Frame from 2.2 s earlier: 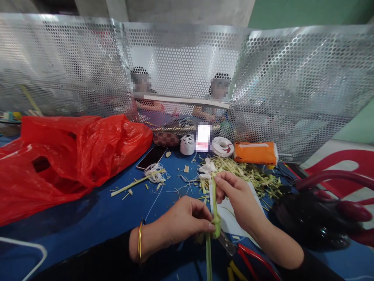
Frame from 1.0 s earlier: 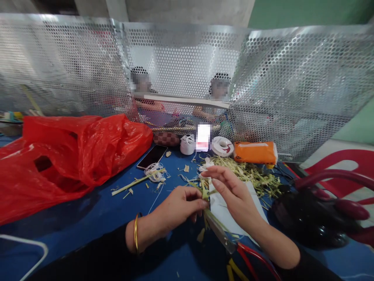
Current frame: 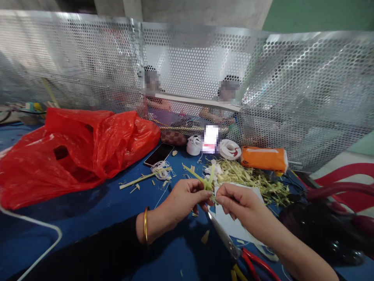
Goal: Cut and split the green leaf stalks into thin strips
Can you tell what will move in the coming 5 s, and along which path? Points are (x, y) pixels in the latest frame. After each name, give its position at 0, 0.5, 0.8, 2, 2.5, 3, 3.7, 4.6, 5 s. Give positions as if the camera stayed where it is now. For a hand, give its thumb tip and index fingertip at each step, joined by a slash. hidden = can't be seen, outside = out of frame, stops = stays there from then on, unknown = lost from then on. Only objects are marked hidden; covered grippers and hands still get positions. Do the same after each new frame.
woven green leaf strips: (209, 187) (213, 199) (214, 202) (203, 179) (204, 182) (207, 182) (210, 188) (212, 204) (212, 215)
left hand: (215, 193)/(209, 198) (220, 206)/(215, 210) (221, 211)/(215, 216) (209, 183)/(212, 187) (212, 185)/(212, 184) (211, 183)/(211, 184) (209, 183)/(210, 190) (219, 207)/(217, 214) (221, 228)/(225, 239)
right hand: (215, 196)/(221, 209) (216, 185)/(221, 198) (217, 183)/(223, 196) (199, 211)/(201, 220) (199, 231)/(205, 238) (214, 200)/(216, 208) (214, 189)/(221, 204) (214, 188)/(221, 198) (209, 202)/(212, 207)

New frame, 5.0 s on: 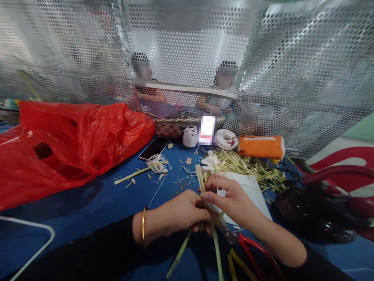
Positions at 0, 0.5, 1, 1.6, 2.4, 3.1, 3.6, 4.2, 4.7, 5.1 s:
woven green leaf strips: (207, 205) (211, 217) (207, 199) (208, 197) (209, 209) (198, 177) (209, 211) (225, 246) (220, 246) (215, 234)
left hand: (216, 218)/(220, 228) (223, 228)/(227, 242) (212, 183)/(219, 206) (215, 198)/(215, 207) (216, 221)/(224, 230) (199, 171)/(201, 177) (219, 209)/(218, 206) outside/(238, 240) (234, 259)/(233, 234) (226, 241)/(227, 233)
right hand: (204, 193)/(207, 198) (207, 187)/(215, 197) (217, 166)/(215, 163) (209, 179)/(211, 183) (204, 192)/(209, 200) (217, 192)/(212, 195) (200, 242)/(200, 256) (219, 277)/outside outside (218, 275)/outside

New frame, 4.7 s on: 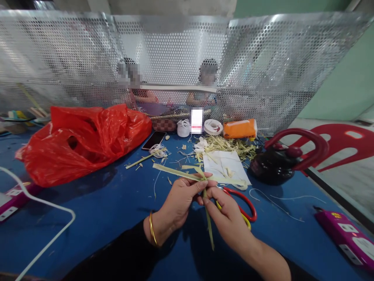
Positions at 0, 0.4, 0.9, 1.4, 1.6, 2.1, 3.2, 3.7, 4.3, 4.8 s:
woven green leaf strips: (205, 180) (202, 178) (203, 177) (212, 189) (213, 191) (215, 193) (206, 182) (204, 178) (205, 182) (209, 189)
left hand: (211, 180)/(213, 175) (208, 177)/(210, 178) (208, 178)/(211, 181) (214, 182)/(215, 197) (215, 186)/(216, 196) (220, 193)/(219, 200) (213, 182)/(210, 186) (205, 171)/(208, 181) (209, 180)/(207, 182) (211, 183)/(212, 191)
right hand: (205, 197)/(207, 208) (205, 197)/(209, 208) (206, 198)/(206, 205) (214, 180)/(218, 188) (215, 180)/(218, 187) (215, 181)/(219, 187) (209, 187)/(214, 200) (210, 186)/(212, 197) (207, 194)/(211, 205) (213, 181)/(215, 186)

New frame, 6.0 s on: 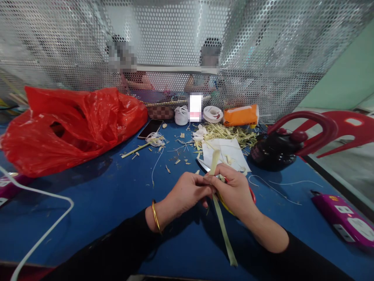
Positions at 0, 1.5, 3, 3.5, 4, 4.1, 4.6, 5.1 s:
woven green leaf strips: (212, 187) (207, 180) (197, 162) (199, 168) (209, 190) (205, 183) (190, 166) (189, 164)
left hand: (213, 190)/(216, 197) (210, 176)/(208, 183) (197, 160)/(198, 163) (200, 161)/(201, 167) (217, 191)/(214, 201) (210, 182)/(208, 190) (198, 162)/(201, 168) (193, 161)/(196, 162)
right hand: (207, 176)/(210, 185) (212, 168)/(213, 176) (205, 177)/(209, 189) (229, 161)/(219, 165) (210, 174)/(209, 178) (210, 178)/(207, 180) (204, 190)/(195, 187) (198, 198)/(191, 189)

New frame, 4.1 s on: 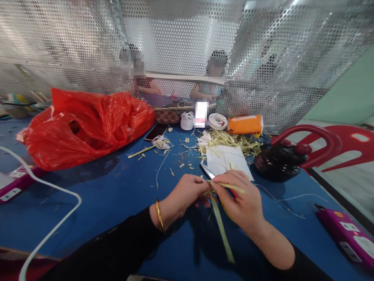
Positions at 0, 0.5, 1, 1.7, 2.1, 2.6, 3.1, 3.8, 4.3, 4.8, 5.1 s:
woven green leaf strips: (210, 187) (196, 170) (195, 168) (207, 179) (211, 179) (209, 174) (203, 173) (217, 179) (205, 170) (208, 173) (210, 174)
left hand: (215, 188)/(213, 196) (204, 167)/(207, 173) (199, 166)/(202, 166) (211, 175)/(211, 180) (210, 182)/(215, 179) (213, 175)/(209, 173) (206, 175)/(205, 173) (224, 189)/(222, 186) (209, 171)/(207, 176) (213, 176)/(211, 181) (213, 178)/(212, 183)
right hand: (216, 183)/(212, 185) (209, 195)/(201, 191) (203, 202)/(196, 193) (218, 176)/(218, 178) (216, 174)/(216, 181) (215, 172)/(215, 180) (211, 185)/(203, 182) (218, 174)/(222, 184) (222, 178)/(217, 174) (222, 175)/(222, 177) (234, 164)/(228, 167)

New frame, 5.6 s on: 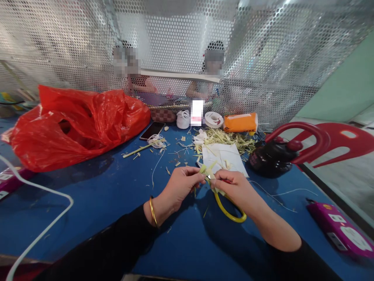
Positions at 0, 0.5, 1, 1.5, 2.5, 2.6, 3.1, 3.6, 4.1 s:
woven green leaf strips: (205, 173) (208, 175) (210, 183) (216, 192) (209, 176) (208, 173) (198, 165) (200, 169) (198, 164)
left hand: (207, 176)/(208, 178) (208, 179)/(212, 179) (208, 184)/(209, 192) (209, 196)/(206, 205) (217, 180)/(217, 187) (215, 178)/(215, 184) (205, 166)/(206, 174) (210, 171)/(210, 176) (206, 167)/(206, 166)
right hand: (212, 181)/(216, 190) (212, 183)/(214, 192) (209, 178)/(209, 174) (216, 170)/(219, 180) (238, 162)/(235, 163) (231, 160)/(228, 170) (246, 163)/(244, 158) (200, 184)/(200, 196) (200, 195)/(198, 209)

